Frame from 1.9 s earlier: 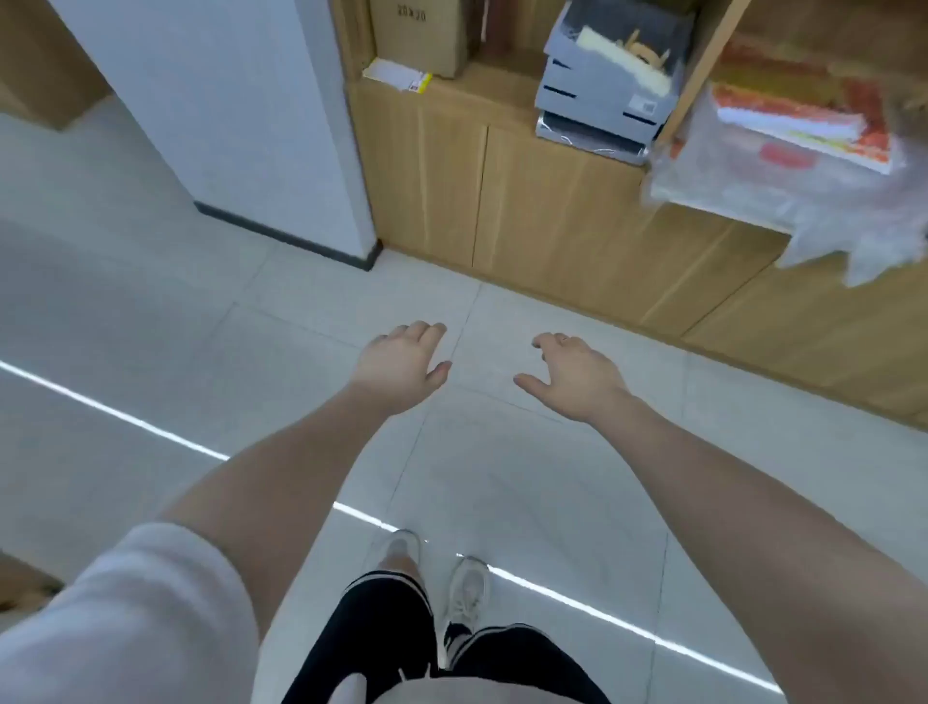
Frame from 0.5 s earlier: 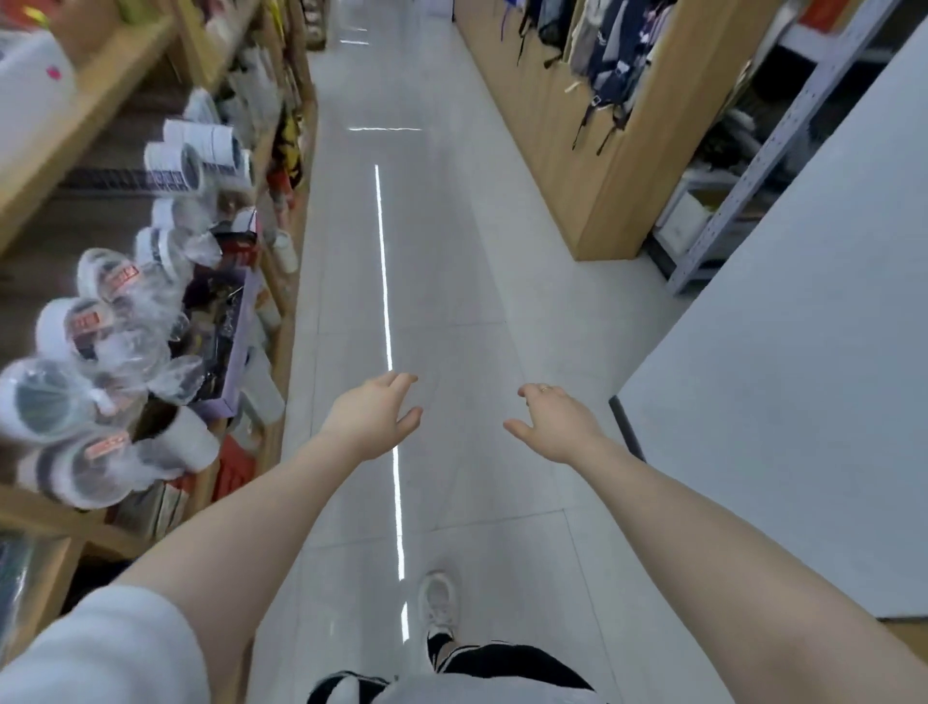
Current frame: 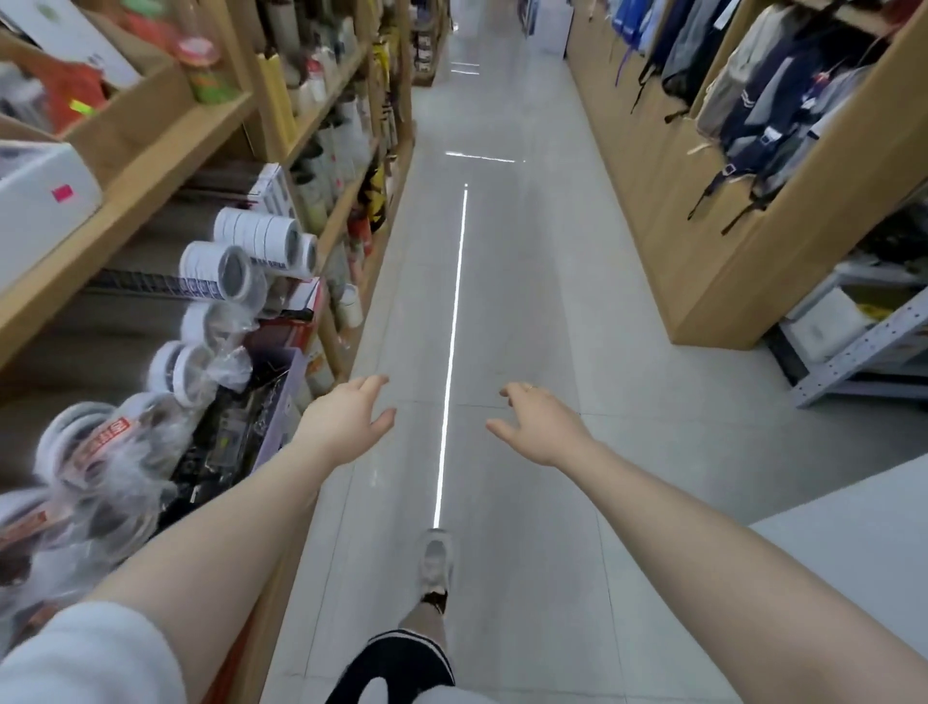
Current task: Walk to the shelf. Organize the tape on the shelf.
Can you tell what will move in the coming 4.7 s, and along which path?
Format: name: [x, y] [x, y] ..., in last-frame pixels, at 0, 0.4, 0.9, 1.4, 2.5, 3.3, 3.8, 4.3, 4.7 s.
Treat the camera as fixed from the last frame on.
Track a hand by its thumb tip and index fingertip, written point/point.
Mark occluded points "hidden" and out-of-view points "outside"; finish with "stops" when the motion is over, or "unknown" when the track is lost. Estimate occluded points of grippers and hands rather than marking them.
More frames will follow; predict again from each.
left hand: [394, 402]/[385, 368] [423, 236]/[414, 218] [447, 136]/[438, 124] [421, 67]/[413, 59] [371, 39]/[356, 39] outside outside outside outside
right hand: [488, 417]/[503, 387] [484, 238]/[497, 230] [490, 143]/[497, 140] [450, 76]/[454, 74] [375, 20]/[363, 22] outside outside outside outside

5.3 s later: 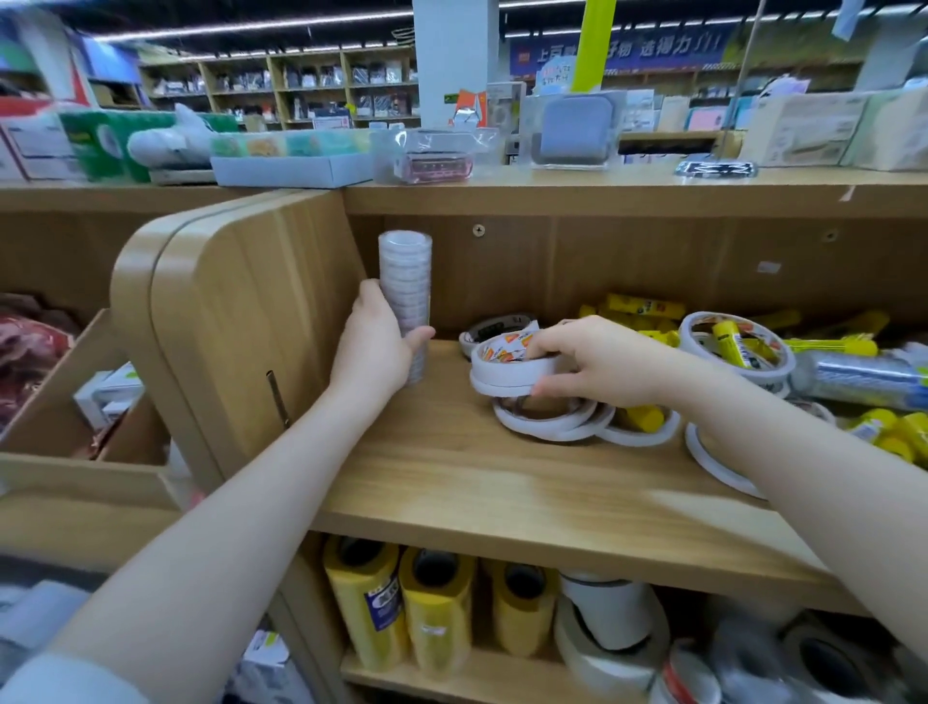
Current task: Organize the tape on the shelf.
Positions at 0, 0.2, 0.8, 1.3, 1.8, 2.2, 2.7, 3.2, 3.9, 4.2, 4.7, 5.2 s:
wrapped stack of clear tape: [406, 302] [385, 300] stops
wide white tape roll: [513, 360] [457, 386] [472, 393] [482, 376] [453, 363] [431, 378] [437, 428] [437, 428] [445, 442] [473, 407] stops
wide white tape roll with dark core: [496, 332] [496, 332] [496, 332] [496, 332] [496, 332] [496, 332] [496, 332] [513, 318] [449, 374] [465, 343] stops
wide white tape roll: hidden hidden [530, 365] [530, 365] [530, 365] [530, 365] [530, 365] [524, 358] [454, 415] [474, 384] stops
stack of thin white tape rolls: [555, 417] [555, 417] [548, 401] [598, 332] [578, 417] [573, 435] [577, 407] [577, 412] [577, 412] [576, 394] [597, 409] [673, 453]
thin white tape roll: [737, 345] [737, 345] [737, 345] [737, 345] [737, 345] [737, 345] [737, 345] [737, 345] [737, 345] [737, 345] [772, 333] [811, 362]
left hand: [428, 323]/[386, 289] [409, 321]/[360, 289] [524, 442]/[503, 381] [506, 401]/[507, 384] [469, 389]/[476, 383] [448, 409]/[453, 402] [478, 361]/[484, 373] [502, 330]/[516, 309] [455, 454]/[424, 359] [487, 418]/[456, 347] [646, 451]/[653, 420] [722, 524]/[727, 399]
right hand: [525, 385]/[526, 370] [485, 414]/[477, 393] [567, 436]/[562, 423] [614, 326]/[612, 345] [529, 384]/[541, 380] [512, 420]/[509, 415] [576, 398]/[572, 391] [519, 364]/[534, 368] [494, 355]/[474, 339] [601, 439]/[602, 426] [797, 376]/[792, 366] [730, 497]/[693, 465]

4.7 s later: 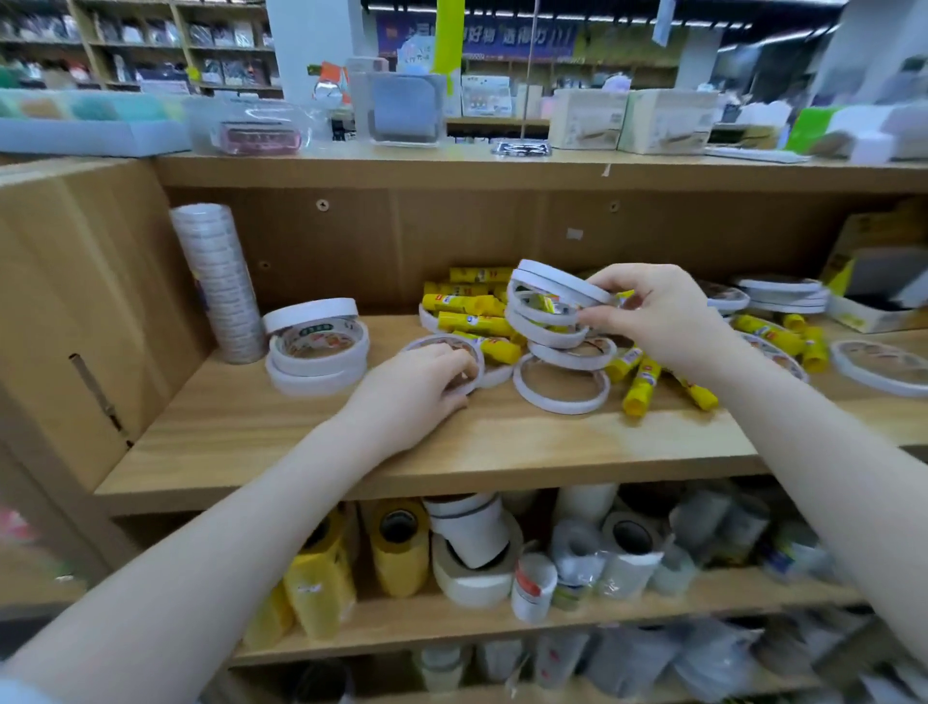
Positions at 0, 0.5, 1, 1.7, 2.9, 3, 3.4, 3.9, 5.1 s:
wide white tape roll with green print: hidden hidden hidden hidden [557, 249] [551, 264] [467, 275] [346, 257] [308, 294]
stack of thin white tape rolls: [442, 363] [498, 389] [494, 386] [485, 397] [479, 389] stops
thin white tape roll: [563, 283] [576, 300] [560, 294] [502, 358] hidden hidden hidden hidden hidden
left hand: [476, 390]/[482, 364] [526, 434]/[522, 336] [537, 412]/[529, 387] [514, 420]/[481, 305] [533, 279]/[518, 222] [515, 287]/[511, 219] [453, 300]/[456, 276] [343, 279]/[339, 259] [402, 327]/[402, 306]
right hand: [575, 314]/[571, 307] [535, 414]/[510, 394] [574, 323]/[558, 315] [525, 356]/[505, 354] [580, 271]/[572, 264] [565, 293]/[555, 274] [512, 281]/[500, 242] [407, 278]/[395, 277] [474, 433]/[439, 353]

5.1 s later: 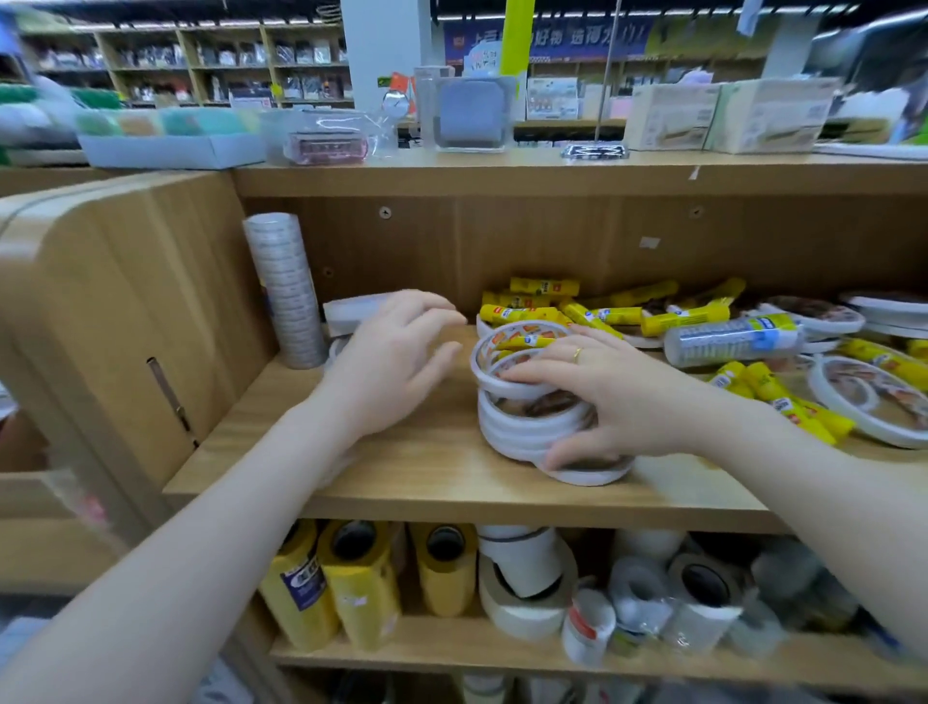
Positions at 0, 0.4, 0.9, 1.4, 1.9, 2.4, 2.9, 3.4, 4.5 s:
wrapped stack of clear tape: [732, 341] [732, 341] [732, 341] [732, 341] [732, 341] [732, 341] [732, 341] [724, 345] [317, 327]
stack of thin white tape rolls: [534, 411] [532, 370] [495, 361] [474, 355] [463, 371] [461, 365] [443, 364] [443, 364] [451, 377]
thin white tape roll: [636, 411] [636, 411] [622, 395] [633, 391] [633, 391] [633, 391] [621, 388] [632, 372] [608, 404]
left hand: [459, 342]/[460, 318] [616, 487]/[550, 319] [559, 419]/[508, 320] [542, 395]/[501, 318] [508, 427]/[496, 343] [493, 405]/[486, 370] [580, 378]/[568, 336] [677, 364]/[664, 363] [358, 347]/[289, 305]
right hand: [532, 461]/[496, 370] [604, 346]/[590, 327] [610, 432]/[578, 392] [624, 330]/[589, 309] [524, 374]/[493, 310] [531, 365]/[504, 286] [648, 401]/[641, 399] [713, 337]/[690, 302] [454, 360]/[441, 336]

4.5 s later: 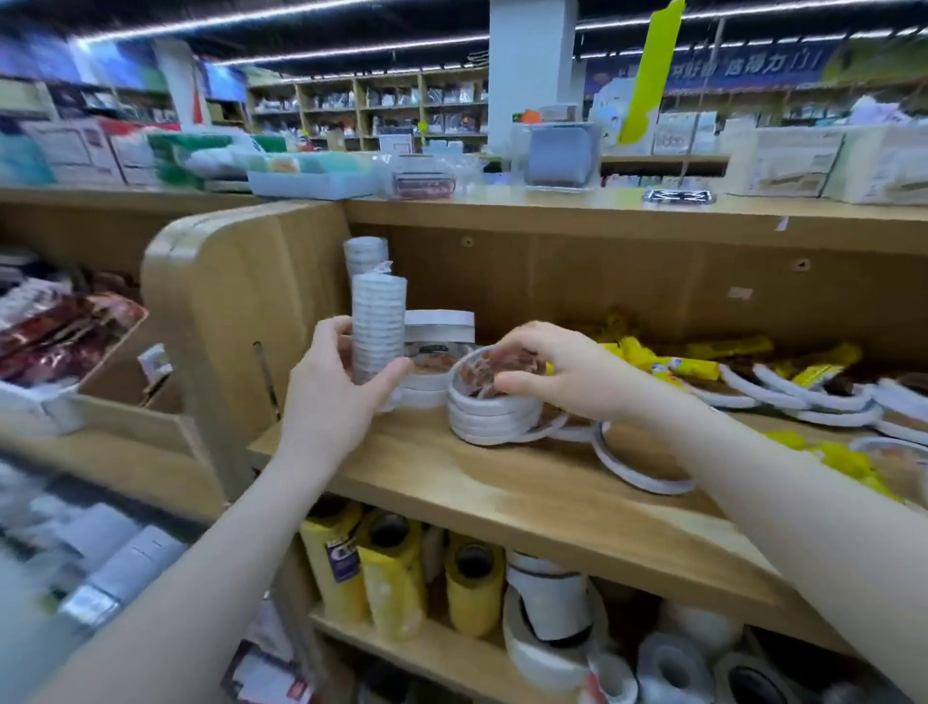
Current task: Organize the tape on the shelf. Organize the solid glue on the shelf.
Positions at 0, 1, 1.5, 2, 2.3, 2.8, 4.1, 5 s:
wrapped stack of clear tape: [378, 334] [361, 351] stops
stack of thin white tape rolls: [494, 398] [490, 376] [488, 381] [489, 403] stops
bunch of yellow glue sticks: hidden [575, 365] [587, 351] [703, 342] [685, 354] [691, 338] outside outside
left hand: [409, 356]/[360, 313] [548, 459]/[548, 388] [564, 385]/[547, 374] [540, 360]/[558, 355] [530, 358]/[535, 360] [553, 352]/[563, 349] outside outside
right hand: [493, 381]/[489, 358] [574, 402]/[581, 346] [586, 384]/[612, 347] [711, 378]/[728, 357] [688, 384]/[707, 358] [687, 365]/[724, 343] outside outside

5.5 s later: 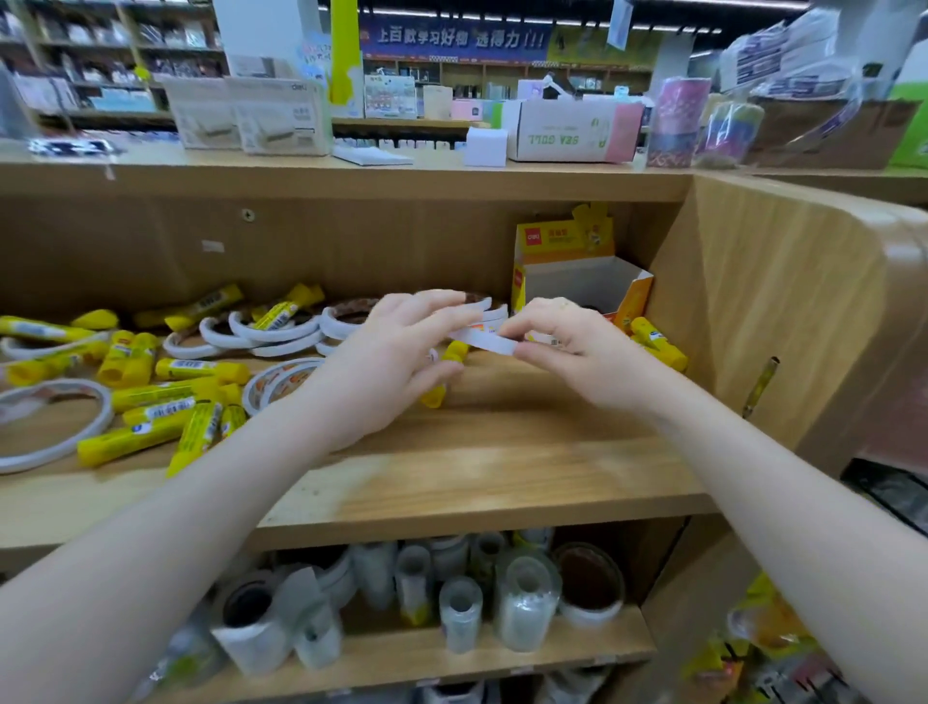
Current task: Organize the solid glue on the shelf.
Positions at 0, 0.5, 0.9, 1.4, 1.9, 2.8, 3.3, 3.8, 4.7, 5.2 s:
thin white tape roll: [478, 337] [364, 313] [307, 303] [18, 320] outside outside outside outside hidden hidden
small stack of white tape rolls: [454, 314] [450, 314] [431, 284] [166, 288] [74, 277] [100, 308] stops
bunch of yellow glue sticks: [142, 424] [142, 424] [142, 424] [142, 424] [142, 424] [146, 426] [180, 382] [291, 317] [369, 366] [552, 403]
bunch of yellow glue sticks: [206, 433] [206, 433] [206, 433] [206, 433] [206, 433] [206, 433] [206, 433] [206, 429] [285, 443] [455, 441]
left hand: [463, 360]/[474, 317] [369, 325]/[368, 317] [317, 329]/[312, 316] [1, 355]/[6, 340] outside [61, 352]/[70, 346] [12, 338]/[63, 335] [184, 449]/[220, 380] [278, 473]/[320, 416] [453, 469]/[474, 391]
right hand: [511, 344]/[489, 340] [456, 331]/[468, 325] [439, 318]/[454, 309] [183, 316]/[172, 274] [89, 295]/[77, 257] [147, 441]/[133, 403] [192, 394]/[184, 369] [286, 344]/[285, 318] [361, 390]/[364, 350] [521, 431]/[544, 367]

